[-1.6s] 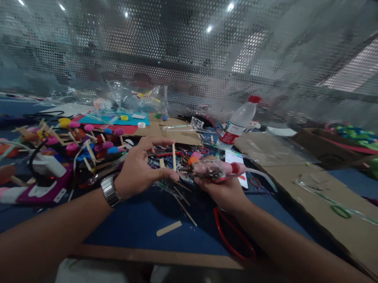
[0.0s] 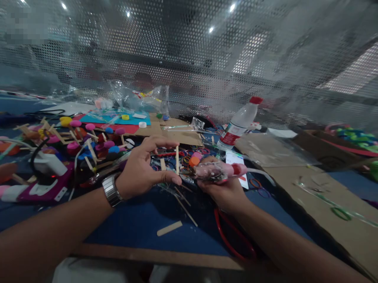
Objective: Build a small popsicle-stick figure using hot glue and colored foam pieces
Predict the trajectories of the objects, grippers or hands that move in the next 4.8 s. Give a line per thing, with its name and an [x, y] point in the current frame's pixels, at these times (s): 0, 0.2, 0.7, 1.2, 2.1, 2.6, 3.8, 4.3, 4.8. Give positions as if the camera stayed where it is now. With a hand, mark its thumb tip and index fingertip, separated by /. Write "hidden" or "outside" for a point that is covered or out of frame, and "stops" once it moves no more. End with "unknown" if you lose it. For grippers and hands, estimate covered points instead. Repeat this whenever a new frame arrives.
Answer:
wooden popsicle stick piece: [177, 160] [177, 160] [178, 161] [179, 162] [180, 164] [180, 165] [181, 166] stops
left hand: [182, 185]/[178, 146] [181, 185]/[178, 145] [182, 187]/[179, 146] [184, 187]/[181, 147] [183, 190]/[183, 147] [184, 192]/[183, 148] [185, 195]/[184, 150] stops
right hand: [196, 179]/[195, 176] [196, 180]/[197, 175] [197, 180]/[200, 173] [198, 181]/[201, 172] [201, 181]/[200, 172] [201, 182]/[201, 171] [202, 180]/[202, 171] [202, 180]/[199, 173] [201, 179]/[202, 174]

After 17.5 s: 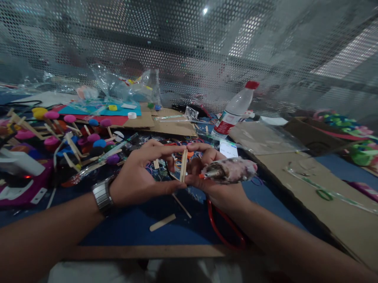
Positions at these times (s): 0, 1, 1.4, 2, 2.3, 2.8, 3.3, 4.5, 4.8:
pink hot glue gun: [229, 171] [228, 173] [228, 173] [232, 175] [232, 171] [213, 152] [215, 151] [209, 155] [212, 150]
wooden popsicle stick piece: [184, 166] [183, 167] [183, 166] [183, 166] [181, 161] [169, 148] [182, 168] [175, 163] [173, 153]
left hand: [188, 188]/[190, 148] [188, 187]/[189, 150] [188, 188]/[189, 150] [187, 188]/[189, 148] [185, 183]/[185, 144] [173, 165]/[169, 134] [184, 190]/[186, 153] [176, 173]/[176, 158] [178, 168]/[173, 140]
right hand: [181, 182]/[202, 173] [182, 183]/[203, 173] [182, 182]/[202, 173] [185, 183]/[204, 175] [184, 180]/[201, 170] [180, 174]/[190, 160] [186, 167]/[186, 160] [179, 165]/[178, 154] [189, 155]/[190, 164]

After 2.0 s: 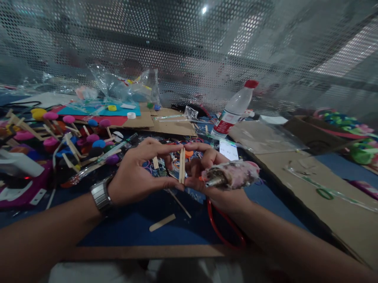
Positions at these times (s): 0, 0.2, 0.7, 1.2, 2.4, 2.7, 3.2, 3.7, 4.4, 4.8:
pink hot glue gun: [232, 175] [231, 171] [212, 152] [214, 151] [208, 154] [211, 150] [213, 149] [211, 157] stops
wooden popsicle stick piece: [182, 166] [180, 161] [168, 148] [181, 168] [175, 163] [173, 153] [170, 151] [170, 154] stops
left hand: [186, 188]/[188, 148] [184, 183]/[184, 144] [173, 165]/[168, 134] [183, 190]/[185, 153] [176, 173]/[176, 158] [177, 169]/[172, 140] [177, 170]/[171, 138] [176, 176]/[172, 136] stops
right hand: [184, 183]/[203, 175] [184, 180]/[200, 170] [179, 174]/[189, 160] [185, 167]/[186, 160] [178, 165]/[178, 154] [188, 155]/[190, 164] [184, 161]/[197, 161] [188, 172]/[197, 159] stops

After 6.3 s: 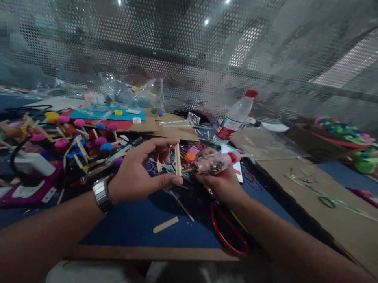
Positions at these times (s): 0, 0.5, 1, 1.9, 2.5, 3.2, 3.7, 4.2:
left hand: [183, 181]/[180, 142] [182, 181]/[180, 141] [182, 183]/[180, 143] [183, 183]/[181, 142] [185, 186]/[183, 144] [185, 188]/[184, 145] stops

